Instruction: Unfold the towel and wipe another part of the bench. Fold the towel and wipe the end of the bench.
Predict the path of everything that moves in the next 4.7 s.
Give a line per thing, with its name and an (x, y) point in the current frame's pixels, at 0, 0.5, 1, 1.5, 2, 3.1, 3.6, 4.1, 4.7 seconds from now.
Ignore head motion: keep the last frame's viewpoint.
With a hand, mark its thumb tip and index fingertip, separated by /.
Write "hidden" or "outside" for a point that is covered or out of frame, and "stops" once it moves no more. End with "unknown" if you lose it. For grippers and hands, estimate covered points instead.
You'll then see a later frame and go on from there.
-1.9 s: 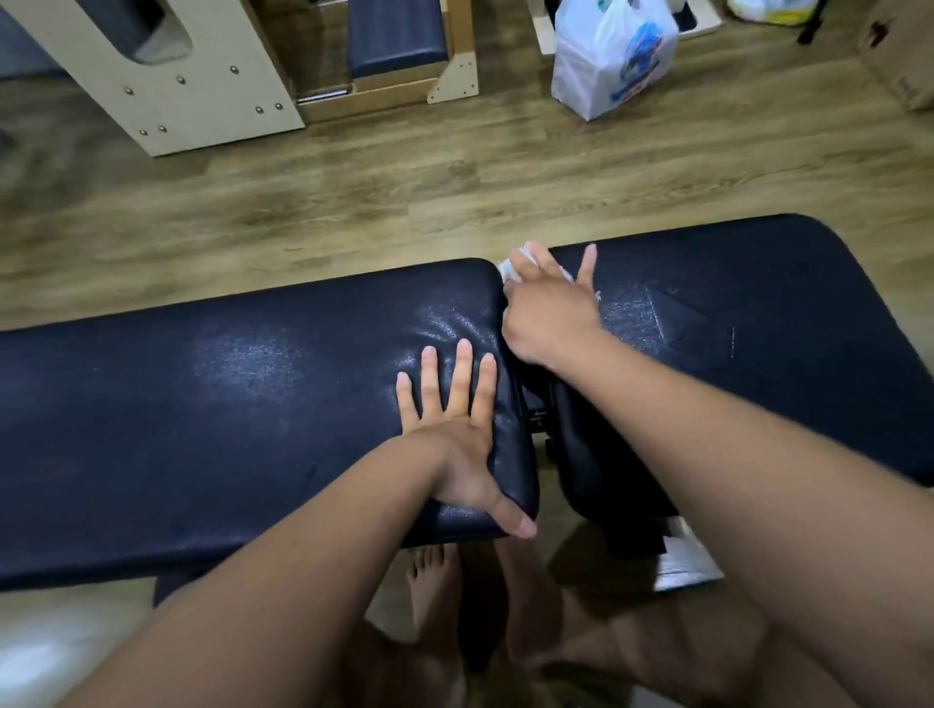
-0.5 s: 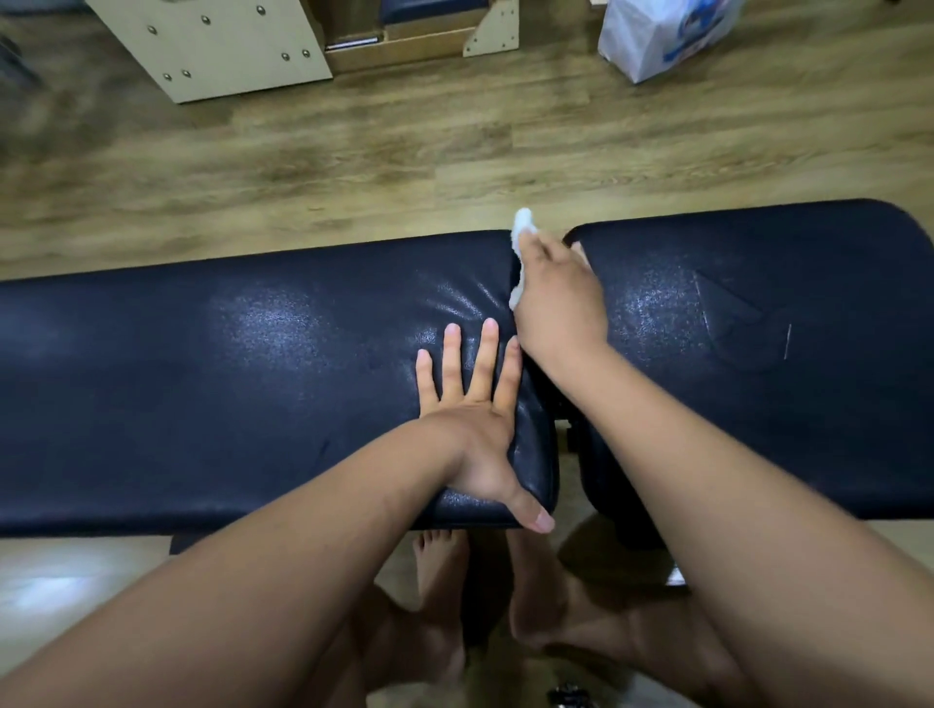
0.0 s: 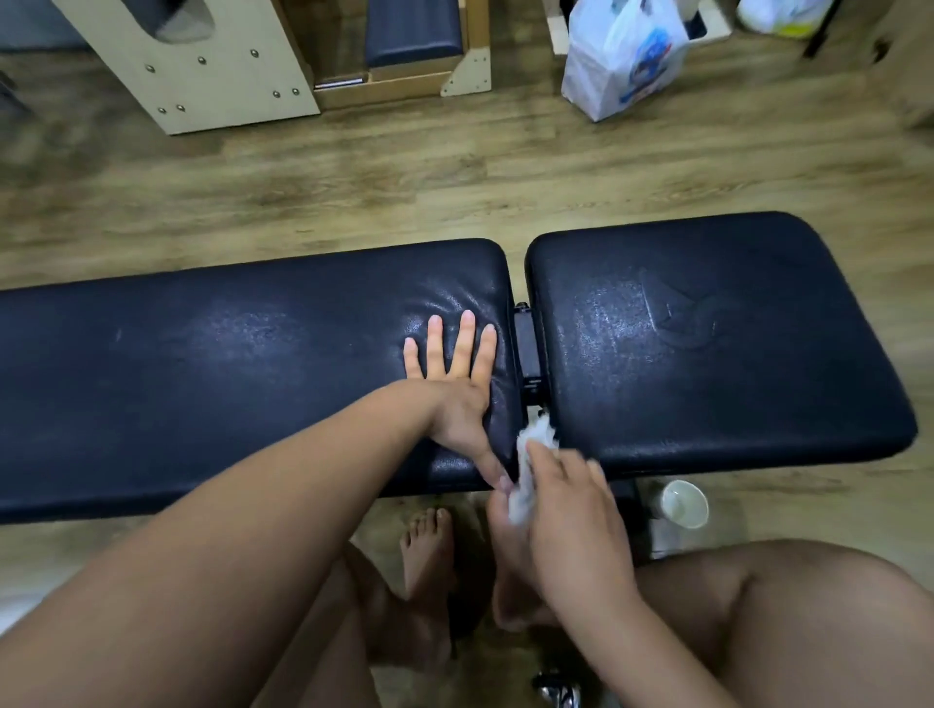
small white towel: (530, 460) (524, 438) (659, 612) (530, 655) (445, 648) (458, 361) (437, 234) (393, 350) (307, 574)
left hand: (505, 489)/(487, 326) (499, 487)/(485, 328) (562, 478)/(537, 357) (470, 612)/(481, 623) (429, 669)/(422, 685) (196, 564)/(174, 474) (184, 508)/(143, 418) (183, 514)/(153, 423) (239, 605)/(229, 609)
right hand: (516, 516)/(523, 462) (519, 481)/(526, 456) (649, 600)/(618, 565) (544, 646)/(515, 620) (436, 638)/(432, 605) (443, 379)/(450, 352) (439, 237)/(455, 227) unknown

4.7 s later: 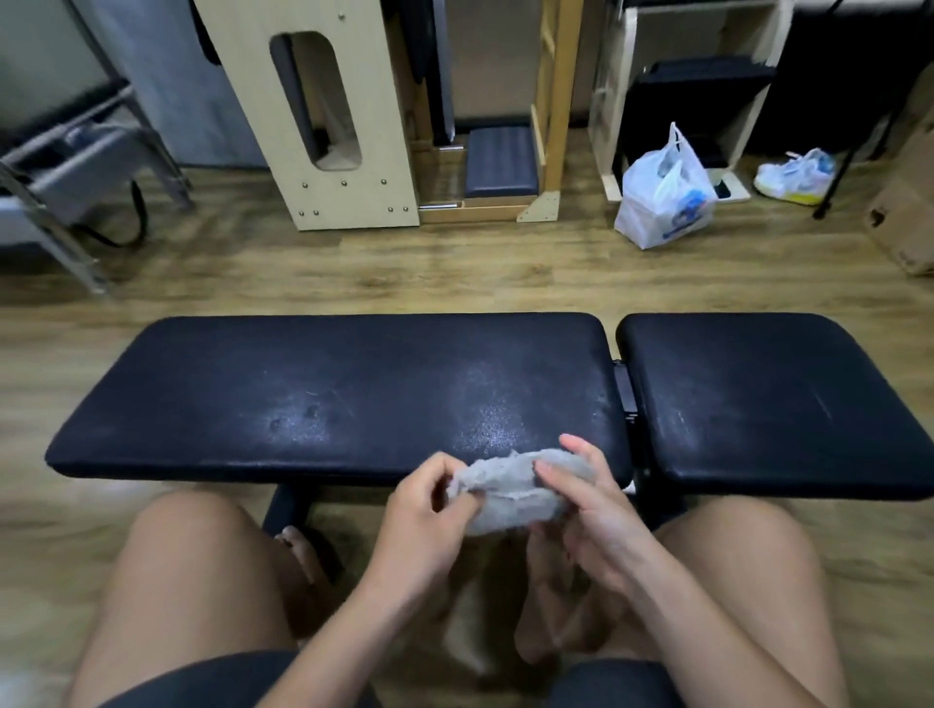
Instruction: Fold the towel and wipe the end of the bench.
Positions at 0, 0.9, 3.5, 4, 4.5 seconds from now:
small white towel: (514, 489) (494, 314) (33, 361) (287, 357) (173, 365)
left hand: (478, 495)/(474, 494) (311, 500)/(305, 434) (167, 471)/(180, 439) (131, 411)/(87, 402) (73, 365)/(53, 342)
right hand: (530, 472)/(549, 436) (509, 316)/(515, 321) (57, 354)/(39, 352) (245, 389)/(255, 382) (204, 356)/(200, 361)

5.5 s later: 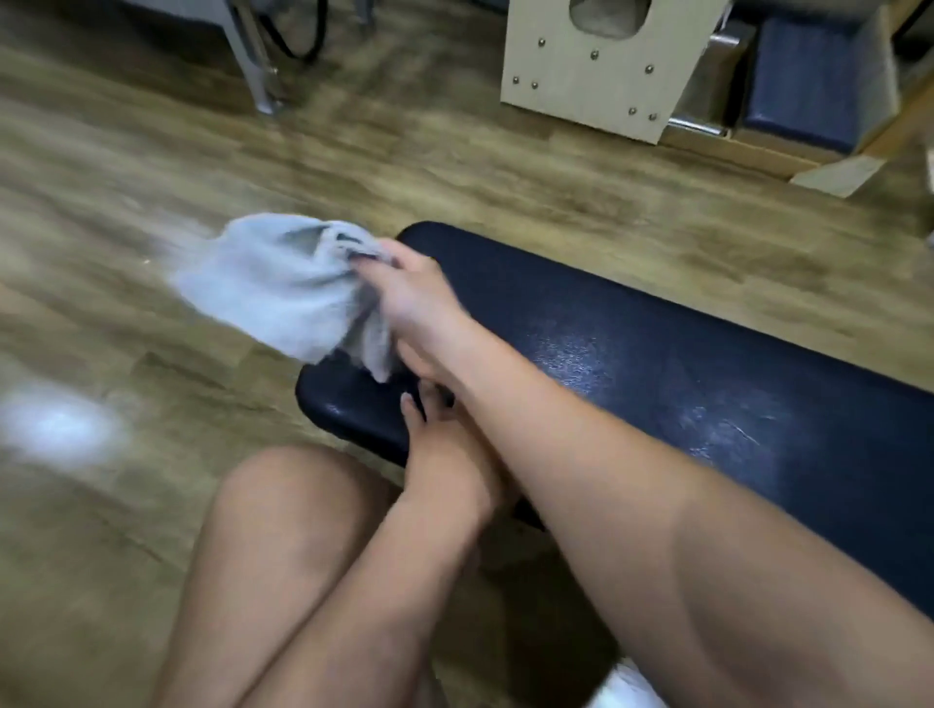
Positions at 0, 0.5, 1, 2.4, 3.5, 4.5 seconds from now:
small white towel: (292, 288) (907, 635) outside outside outside outside
left hand: (491, 413)/(478, 367) (899, 595)/(847, 507) outside outside outside outside
right hand: (350, 273)/(332, 268) (911, 602)/(878, 568) outside outside outside outside

